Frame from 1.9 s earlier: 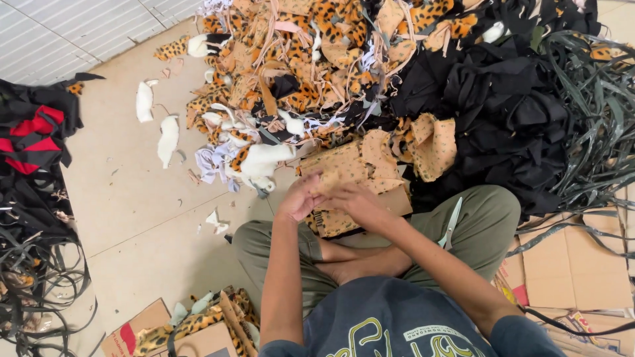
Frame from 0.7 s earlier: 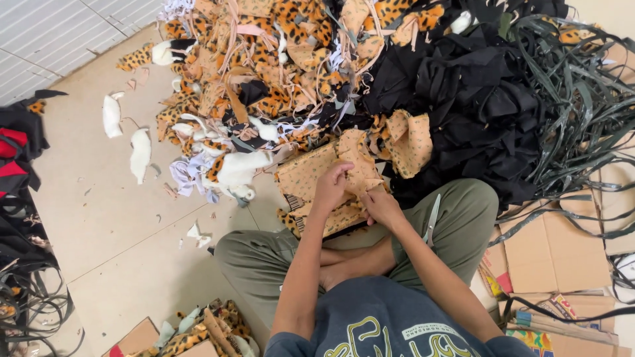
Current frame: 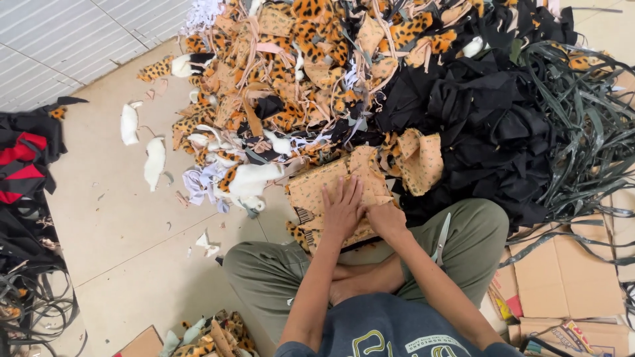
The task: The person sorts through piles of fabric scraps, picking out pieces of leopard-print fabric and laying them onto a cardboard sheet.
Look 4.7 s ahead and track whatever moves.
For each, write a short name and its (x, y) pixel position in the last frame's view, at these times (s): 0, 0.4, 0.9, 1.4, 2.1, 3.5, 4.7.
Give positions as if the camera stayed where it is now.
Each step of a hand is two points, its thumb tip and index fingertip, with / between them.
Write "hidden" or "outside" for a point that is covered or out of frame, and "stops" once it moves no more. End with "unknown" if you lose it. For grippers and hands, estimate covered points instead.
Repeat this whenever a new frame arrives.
tan-backed leopard fabric patch: hidden hidden (286, 117) (311, 152) (303, 153) (370, 184) hidden
left hand: (366, 205)/(361, 181) (321, 165)/(321, 152) (279, 142)/(296, 134) (306, 159)/(301, 150) (286, 142)/(286, 144) (357, 178)/(355, 167) (294, 144)/(306, 140)
right hand: (367, 211)/(376, 220) (319, 153)/(313, 149) (302, 136)/(294, 125) (335, 139)/(335, 135) (314, 135)/(325, 140) (382, 202)/(396, 191) (321, 132)/(312, 114)

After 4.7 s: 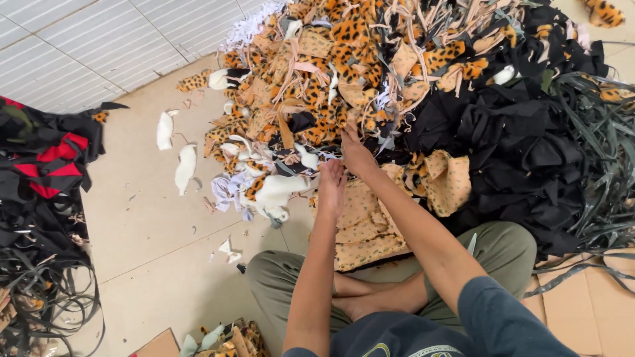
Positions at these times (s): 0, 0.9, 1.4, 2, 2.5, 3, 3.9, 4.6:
broad leopard fabric scrap: (349, 124) (345, 168) (398, 161) (438, 156) (438, 156) hidden hidden hidden
large tan-backed leopard scrap: hidden (335, 103) (335, 103) (335, 97) (363, 142) (437, 164) stops
left hand: (322, 161)/(334, 156) (341, 170)/(336, 159) (399, 183)/(404, 173) (334, 157)/(337, 151) (353, 138)/(350, 136) (363, 153)/(368, 146) (309, 155)/(307, 152) (305, 144)/(305, 140)
right hand: (348, 149)/(341, 131) (368, 212)/(362, 213) (419, 158)/(409, 147) (327, 125)/(319, 113) (371, 157)/(370, 139) (352, 123)/(346, 117) (311, 144)/(308, 141) (349, 130)/(340, 114)

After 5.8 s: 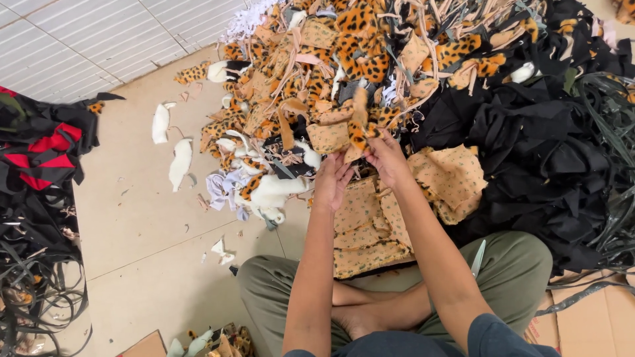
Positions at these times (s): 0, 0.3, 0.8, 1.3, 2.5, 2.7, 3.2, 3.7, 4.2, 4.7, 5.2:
small leopard fabric scrap: (358, 136) (363, 147) (383, 176) (339, 224) (336, 230) (347, 229) (354, 225) stops
long tan spotted fabric scrap: hidden (360, 138) (360, 138) (360, 138) (360, 138) (360, 138) (360, 138) (363, 154) (353, 189) (352, 187) (354, 183)
left hand: (331, 155)/(337, 150) (336, 149)/(340, 144) (360, 176)/(348, 155) (339, 248)/(344, 244) (323, 214)/(313, 192) (341, 218)/(323, 194) (353, 219)/(335, 195) (338, 162)/(335, 153) (341, 187)/(341, 182) (334, 191)/(325, 176) (349, 181)/(333, 163)
right hand: (370, 140)/(368, 132) (379, 140)/(370, 146) (388, 168)/(381, 157) (333, 197)/(327, 185) (359, 242)/(361, 230) (361, 240)/(367, 232) (366, 198)/(364, 200) (369, 157)/(378, 148) (362, 175)/(361, 174) (377, 184)/(381, 171) (359, 126)/(354, 128)

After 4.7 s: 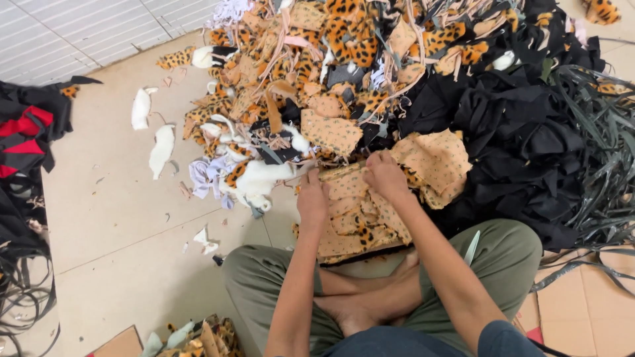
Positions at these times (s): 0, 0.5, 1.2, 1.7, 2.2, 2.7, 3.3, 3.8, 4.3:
short tan-backed leopard scrap: hidden hidden (367, 89) (359, 167) (361, 207) (357, 201) stops
curved tan fabric scrap: hidden hidden (336, 94) (336, 94) (336, 94) (336, 94) (335, 97) (340, 95) (359, 144)
left hand: (325, 185)/(315, 171) (340, 175)/(324, 158) (341, 150)/(337, 141) (345, 163)/(347, 150) (356, 213)/(354, 197) (350, 208)/(341, 184) (349, 153)/(332, 137) (332, 135)/(329, 128) (332, 152)/(328, 141)
right hand: (367, 179)/(371, 166) (351, 119)/(346, 121) (381, 87)/(376, 98) (369, 182)/(372, 194) (366, 198)/(366, 192) (364, 199)/(369, 197) (351, 109)/(343, 102) (348, 86)/(352, 78) (374, 134)/(372, 123)

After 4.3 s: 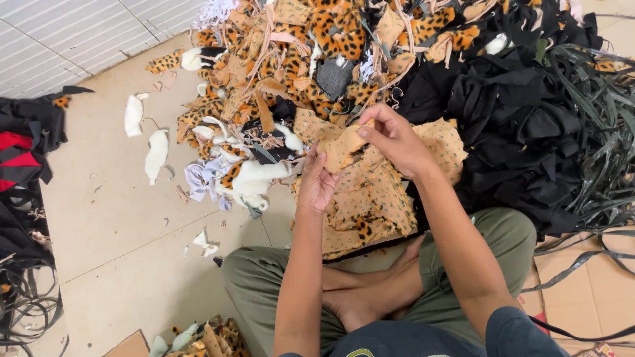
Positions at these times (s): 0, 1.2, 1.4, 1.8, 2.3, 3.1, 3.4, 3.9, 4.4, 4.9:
rectangular tan spotted fabric scrap: (316, 130) (316, 130) (316, 130) (316, 130) (318, 129) (424, 150) stops
curved tan fabric scrap: (343, 147) (352, 228) (350, 230) (351, 229) (350, 219) (350, 219) (350, 219) (350, 219) (350, 219) hidden
wide leopard fabric strip: hidden hidden hidden (362, 93) (362, 93) (362, 93) (356, 104) (344, 150) (344, 169) (339, 173)
left hand: (322, 153)/(318, 142) (324, 217)/(324, 187) (319, 204)/(318, 178) (327, 199)/(313, 175) (323, 153)/(312, 144) (357, 150)/(366, 144) (321, 141)/(330, 142) (325, 149)/(315, 142) (311, 178)/(304, 170) (365, 188)/(355, 167)
right hand: (361, 134)/(359, 123) (384, 219)/(388, 213) (384, 218)/(390, 215) (378, 215)/(386, 207) (343, 151)/(339, 142) (366, 133)/(352, 127) (340, 135)/(342, 134) (382, 145)/(378, 147) (376, 156)/(377, 150) (355, 155)/(351, 127)

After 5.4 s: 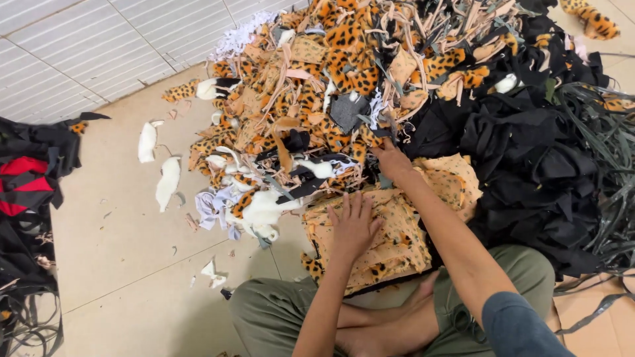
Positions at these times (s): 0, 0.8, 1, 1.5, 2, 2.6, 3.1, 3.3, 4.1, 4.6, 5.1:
narrow leopard fabric scrap: (370, 140) (374, 115) (369, 150) (365, 217) (363, 223) (368, 223) (370, 222) (372, 224) hidden hidden hidden
thin pink fabric strip: hidden hidden hidden (388, 210) (397, 214) (389, 131) hidden hidden hidden hidden hidden
thin orange leopard strip: hidden hidden hidden hidden hidden hidden hidden hidden (398, 166) (382, 180) (380, 221)
left hand: (381, 219)/(368, 200) (359, 183)/(361, 175) (360, 173)/(330, 147) (346, 228)/(342, 223) (333, 228)/(334, 226) (337, 237)/(335, 229) (362, 236)/(348, 213) (363, 226)/(344, 205) (368, 171)/(368, 160) (351, 154)/(362, 151) (350, 214)/(358, 205)
right hand: (383, 160)/(373, 150) (375, 128)/(383, 123) (370, 150)/(370, 135) (389, 201)/(384, 204) (405, 199)/(403, 196) (397, 127)/(397, 107) (385, 215)/(385, 216) (371, 181)/(365, 181) (402, 170)/(407, 153) (410, 190)/(403, 179) (383, 213)/(375, 210)

